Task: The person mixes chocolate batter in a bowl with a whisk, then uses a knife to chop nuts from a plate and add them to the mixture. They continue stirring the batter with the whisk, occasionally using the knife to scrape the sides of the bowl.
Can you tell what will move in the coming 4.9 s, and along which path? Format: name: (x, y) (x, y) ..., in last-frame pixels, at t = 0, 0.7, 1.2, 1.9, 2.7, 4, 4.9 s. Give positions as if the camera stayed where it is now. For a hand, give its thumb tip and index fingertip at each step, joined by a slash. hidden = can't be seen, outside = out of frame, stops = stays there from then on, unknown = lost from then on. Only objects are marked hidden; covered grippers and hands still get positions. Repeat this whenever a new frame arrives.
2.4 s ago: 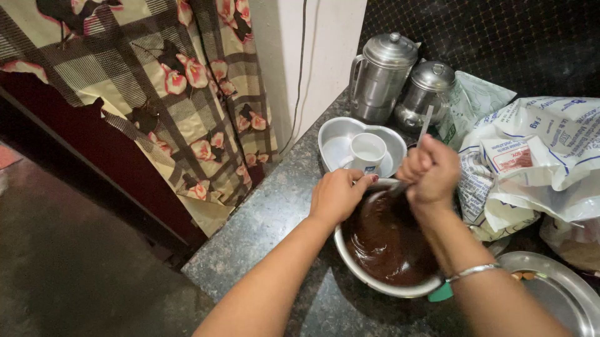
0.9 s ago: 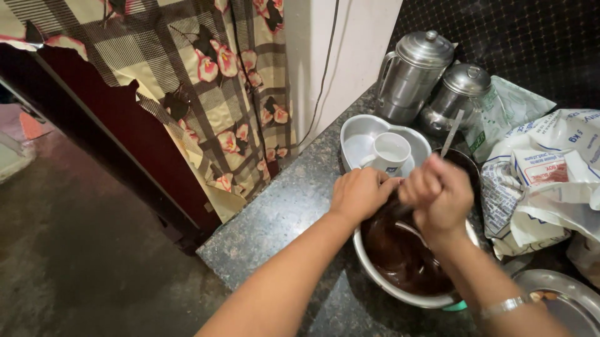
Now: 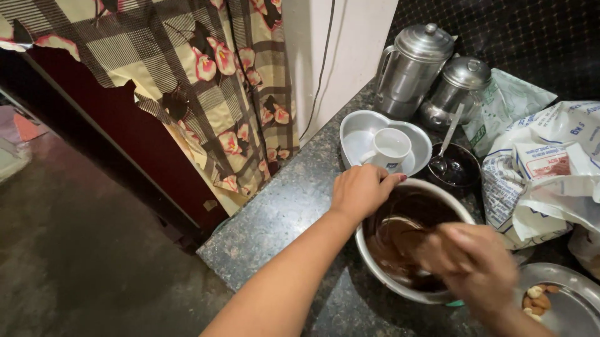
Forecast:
steel wire whisk: (420, 255) (421, 250) (400, 202) (397, 204) (391, 225) (431, 201) (418, 198)
right hand: (465, 226)/(475, 260) (455, 217)/(469, 250) (436, 144)/(435, 177) (430, 148)/(434, 180) (423, 190)/(430, 223) (465, 146)/(470, 176) (453, 152)/(455, 184)

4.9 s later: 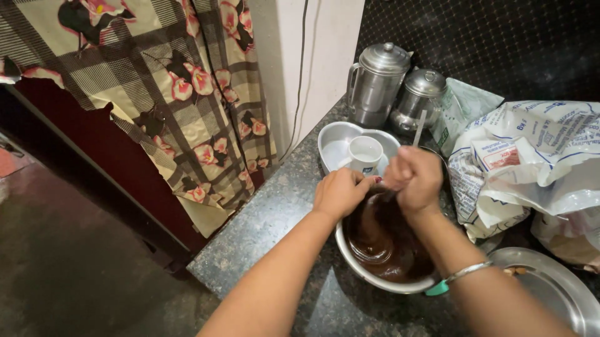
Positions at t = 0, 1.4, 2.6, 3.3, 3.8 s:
steel wire whisk: (384, 193) (405, 217) stops
right hand: (407, 150)/(412, 177) (487, 278)/(472, 258) (490, 252)/(488, 253) (514, 297)/(510, 281) (514, 281)/(512, 277)

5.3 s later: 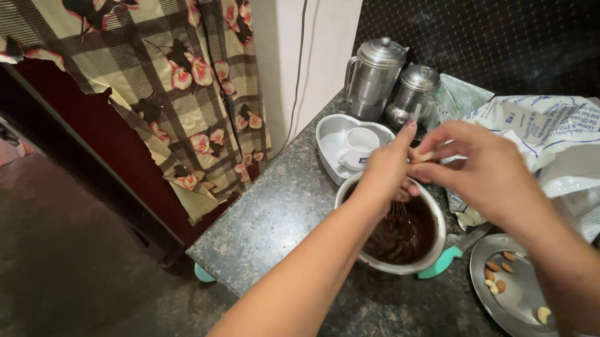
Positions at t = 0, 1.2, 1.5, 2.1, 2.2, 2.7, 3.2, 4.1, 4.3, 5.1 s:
knife with green handle: (456, 250) (457, 234) (472, 215) (471, 218) (482, 216) (527, 177) (427, 181) (411, 209) (410, 206) (407, 201)
cashew nuts: (421, 157) (398, 193) hidden hidden hidden hidden (410, 190) hidden hidden (403, 209)
left hand: (410, 129)/(421, 161) (402, 175)/(411, 180) (417, 166)/(415, 187) (410, 172)/(410, 186) (412, 173)/(410, 187) (410, 175)/(410, 188) (402, 179)/(404, 181) (404, 192)/(395, 193) (405, 196)/(394, 197) (402, 195)/(401, 198)
right hand: (418, 168)/(421, 153) (459, 248)/(441, 228) (467, 229)/(462, 223) (466, 224)/(460, 219) (476, 231)/(472, 222) (520, 145)/(486, 174) (431, 180)/(422, 155) (414, 194)/(393, 175) (408, 192)/(388, 176) (413, 190)/(389, 172)

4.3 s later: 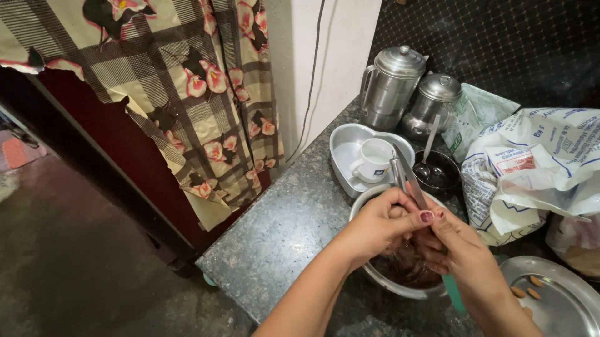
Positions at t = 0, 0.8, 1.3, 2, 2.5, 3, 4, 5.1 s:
knife with green handle: (431, 225) (428, 219) (408, 216) (403, 179) (417, 174) (411, 183) (439, 248) (423, 251)
cashew nuts: hidden (424, 229) hidden hidden hidden hidden hidden (408, 225)
left hand: (426, 215)/(414, 215) (424, 215)/(422, 217) (403, 209)/(405, 220) (410, 184)/(412, 207) (423, 185)/(423, 200) (414, 193)/(415, 209) (410, 225)/(417, 225) (404, 235)/(407, 235)
right hand: (429, 210)/(408, 192) (435, 209)/(408, 187) (414, 213)/(405, 193) (419, 195)/(416, 171) (432, 195)/(417, 170) (423, 203)/(414, 178) (440, 224)/(423, 228) (420, 225)/(414, 227)

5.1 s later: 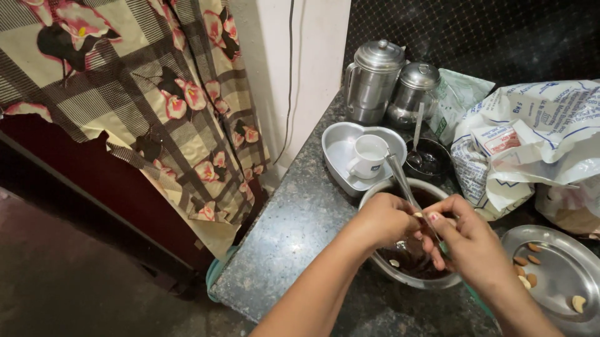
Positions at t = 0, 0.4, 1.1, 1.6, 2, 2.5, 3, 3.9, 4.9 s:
knife with green handle: (438, 239) (436, 229) (443, 204) (441, 203) (435, 200) (448, 218) (441, 205) (436, 212) (436, 211)
cashew nuts: (418, 215) (423, 214) (433, 210) (430, 208) (427, 208) (423, 215) (438, 213) hidden hidden
left hand: (416, 226)/(418, 225) (420, 219)/(421, 221) (426, 206)/(424, 211) (433, 207)/(431, 210) (430, 208)/(432, 207) (431, 229)/(423, 218) (443, 221)/(433, 223) (443, 223)/(430, 225) (453, 224)/(436, 232)
right hand: (431, 214)/(425, 217) (433, 209)/(434, 213) (448, 206)/(436, 190) (445, 206)/(439, 187) (441, 206)/(436, 189) (445, 213)/(442, 194) (449, 208)/(428, 194) (447, 218)/(425, 212) (451, 220)/(429, 217)

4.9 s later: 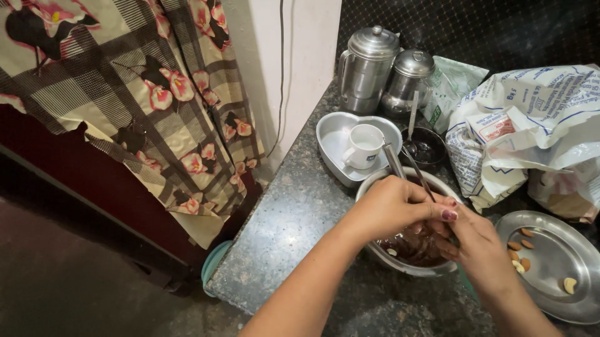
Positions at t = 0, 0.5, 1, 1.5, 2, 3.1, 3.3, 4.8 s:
knife with green handle: (434, 200) (444, 222) (443, 229) (446, 210) (440, 196) (438, 193) (434, 191) (428, 194)
left hand: (452, 213)/(435, 221) (446, 204)/(437, 221) (444, 195)/(445, 209) (443, 198)/(449, 200) (442, 197)/(443, 212) (457, 195)/(440, 218) (460, 191)/(435, 226) (455, 185)/(436, 225)
right hand: (450, 209)/(427, 207) (447, 205)/(429, 214) (450, 203)/(426, 205) (456, 204)/(435, 189) (451, 197)/(438, 179) (446, 204)/(435, 180) (442, 206)/(437, 179) (431, 207)/(431, 188)

